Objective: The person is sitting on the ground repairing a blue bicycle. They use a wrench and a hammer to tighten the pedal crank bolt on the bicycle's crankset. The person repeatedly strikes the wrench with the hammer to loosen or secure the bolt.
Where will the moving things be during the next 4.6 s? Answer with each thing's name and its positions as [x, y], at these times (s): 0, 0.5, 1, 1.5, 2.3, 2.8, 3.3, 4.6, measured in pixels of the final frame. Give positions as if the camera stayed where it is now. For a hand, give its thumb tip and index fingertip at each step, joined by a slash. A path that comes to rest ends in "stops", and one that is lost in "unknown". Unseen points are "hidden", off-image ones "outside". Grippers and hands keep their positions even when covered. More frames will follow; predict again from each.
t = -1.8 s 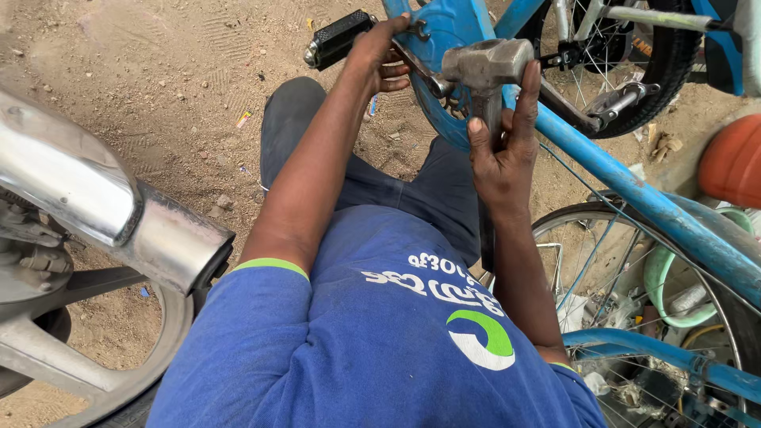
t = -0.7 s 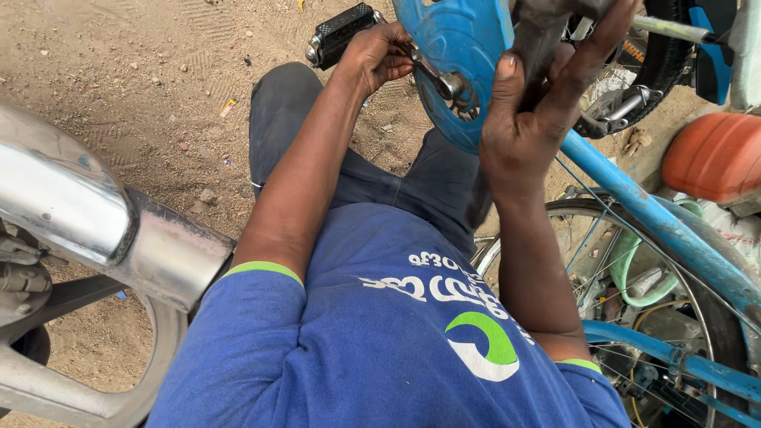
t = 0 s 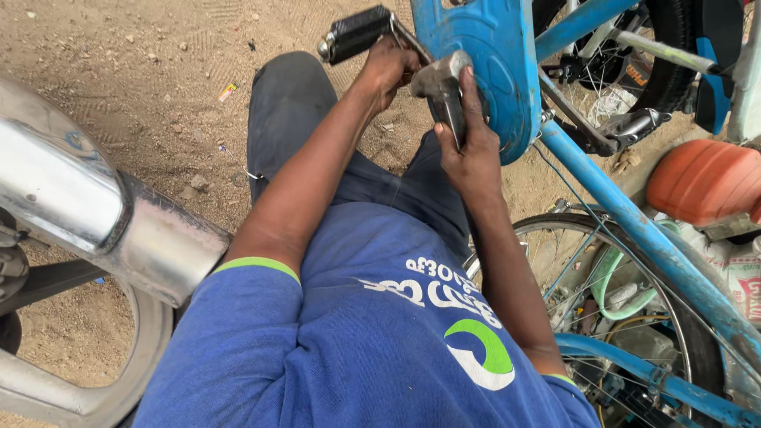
steel hammer: [451, 117] [432, 121] [427, 128] [486, 212] hidden hidden hidden hidden
open-ended metal wrench: [396, 38] [393, 42] [395, 65] [384, 60] [376, 80] [373, 65] hidden [463, 182]
black bicycle pedal on metal crank arm: [357, 33] [357, 33] [357, 33] [357, 33] [338, 48] [345, 47] [369, 71] [407, 188]
left hand: [415, 63]/[414, 50] [409, 67]/[407, 45] [407, 84]/[403, 68] [396, 76]/[385, 75] [363, 89]/[354, 67] [347, 74]/[360, 20] [363, 111]/[382, 47] [394, 209]/[416, 162]
right hand: [444, 109]/[485, 71] [430, 132]/[454, 82] [424, 150]/[443, 104] [455, 203]/[473, 192] [379, 127]/[396, 101] [357, 91]/[370, 85] [351, 74]/[354, 63] [453, 198]/[443, 195]

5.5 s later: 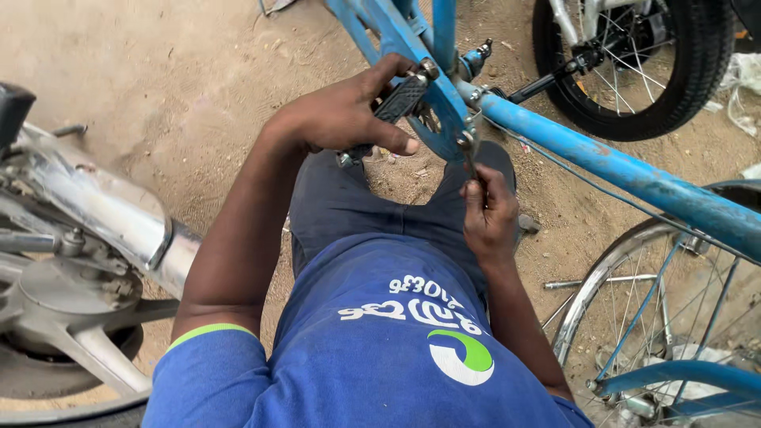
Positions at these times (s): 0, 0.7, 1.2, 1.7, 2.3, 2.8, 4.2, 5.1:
steel hammer: [527, 224] hidden hidden hidden hidden hidden hidden [522, 239]
open-ended metal wrench: [470, 164] [441, 89] [416, 62] [389, 53] [424, 68] [398, 48] [388, 74] [401, 68]
black bicycle pedal on metal crank arm: [390, 109] [379, 95] [367, 78] [368, 61] [376, 49] [356, 35] [287, 65] hidden
left hand: [413, 153]/[418, 69] [403, 132]/[411, 70] [396, 107]/[391, 35] [412, 55]/[369, 37] [409, 50]/[369, 23] [393, 37]/[349, 2] [378, 60]/[363, 58] [388, 52]/[390, 62]
right hand: [470, 180]/[471, 167] [459, 114]/[458, 97] [428, 84]/[426, 67] [396, 97]/[413, 75] [397, 10]/[418, 2] [412, 7]/[428, 7] [503, 234]/[503, 244] [502, 254]/[504, 252]

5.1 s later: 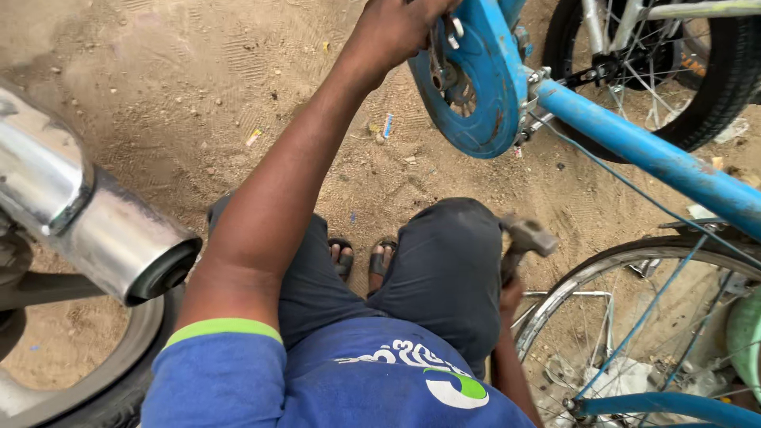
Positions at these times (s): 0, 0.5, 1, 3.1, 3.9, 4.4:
steel hammer: [517, 252] [619, 114] [547, 141] [390, 240] stops
open-ended metal wrench: [452, 29] [432, 47] [423, 59] [373, 46] [372, 77] [371, 106]
black bicycle pedal on metal crank arm: hidden hidden hidden hidden [335, 45] [332, 64]
left hand: [445, 1]/[436, 17] [420, 1]/[423, 33] [408, 14]/[412, 35] unknown
right hand: [496, 265]/[496, 263] [568, 126]/[643, 78] [489, 118]/[524, 73] [372, 88]/[387, 58] [358, 81]/[368, 92] [361, 118]/[365, 131]

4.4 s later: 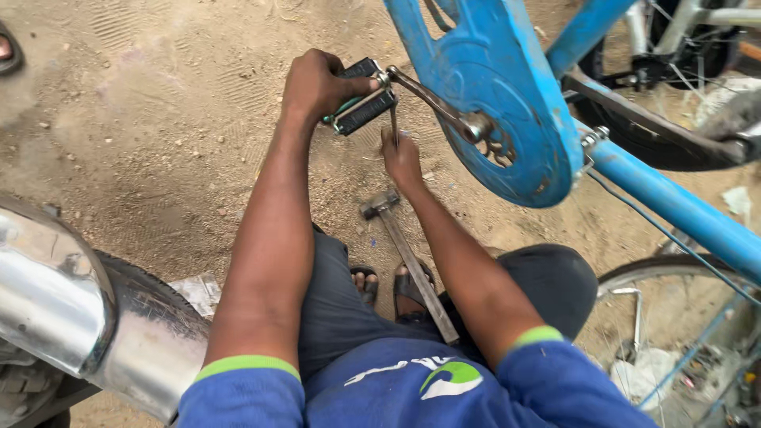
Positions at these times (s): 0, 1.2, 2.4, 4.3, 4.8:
steel hammer: [409, 259] [409, 259] [409, 259] [647, 296] [625, 254]
open-ended metal wrench: [394, 119] [638, 207] [579, 119] hidden hidden
black bicycle pedal on metal crank arm: [359, 96] [563, 185] [494, 112] hidden hidden
left hand: [372, 89]/[343, 83] [588, 225]/[647, 135] [588, 94]/[553, 49] unknown
right hand: [385, 133]/[388, 144] [660, 258]/[671, 247] [438, 243]/[460, 211] [605, 279]/[682, 240] [582, 246]/[655, 204]

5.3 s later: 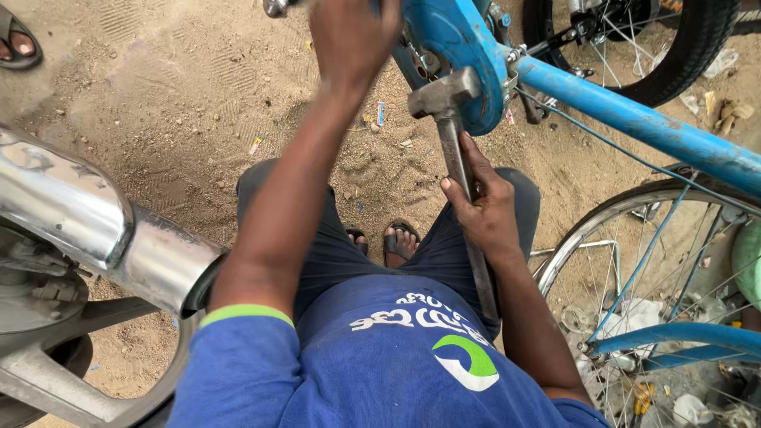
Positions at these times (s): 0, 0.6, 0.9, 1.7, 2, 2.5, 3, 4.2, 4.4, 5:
steel hammer: [463, 184] [485, 127] [421, 129] [410, 204] [404, 211] [405, 224] stops
open-ended metal wrench: hidden [405, 41] [399, 43] [382, 47] [382, 47] [357, 48] [357, 58] [421, 135] [515, 153] [508, 96]
black bicycle pedal on metal crank arm: [285, 6] [296, 29] [296, 29] [325, 37] [316, 39] [326, 45] [326, 58] [364, 110] [415, 163] [405, 49]
left hand: outside/[374, 8] [383, 32]/[380, 33] [372, 16]/[371, 23] [317, 57]/[311, 48] [261, 20]/[265, 39] [317, 48]/[303, 30] [310, 11]/[297, 35] [376, 133]/[350, 91] [427, 183]/[415, 136] [437, 80]/outside
right hand: [444, 181]/[465, 131] [457, 147]/[499, 97] [399, 131]/[403, 80] [385, 199]/[387, 169] [382, 211]/[381, 184] [372, 93]/[378, 53] [345, 90]/[361, 86] [429, 150]/[426, 152] [509, 162]/[495, 158] [527, 126]/[531, 111]

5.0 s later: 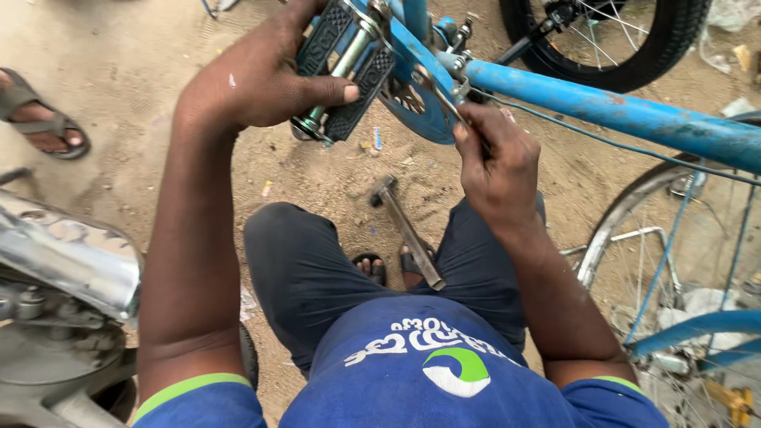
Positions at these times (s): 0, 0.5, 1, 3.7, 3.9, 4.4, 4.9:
open-ended metal wrench: [445, 99] [391, 27] outside hidden [314, 60] [335, 101] [347, 118]
black bicycle pedal on metal crank arm: [342, 71] [326, 42] [315, 21] hidden [307, 76] [316, 81] [325, 100]
left hand: [355, 100]/outside [338, 70]/outside outside unknown
right hand: [462, 126]/[463, 111] [413, 42]/[407, 18] outside/[362, 2] [326, 81]/[314, 54] [324, 78]/[319, 64] [333, 104]/[344, 104] [346, 114]/[361, 121]

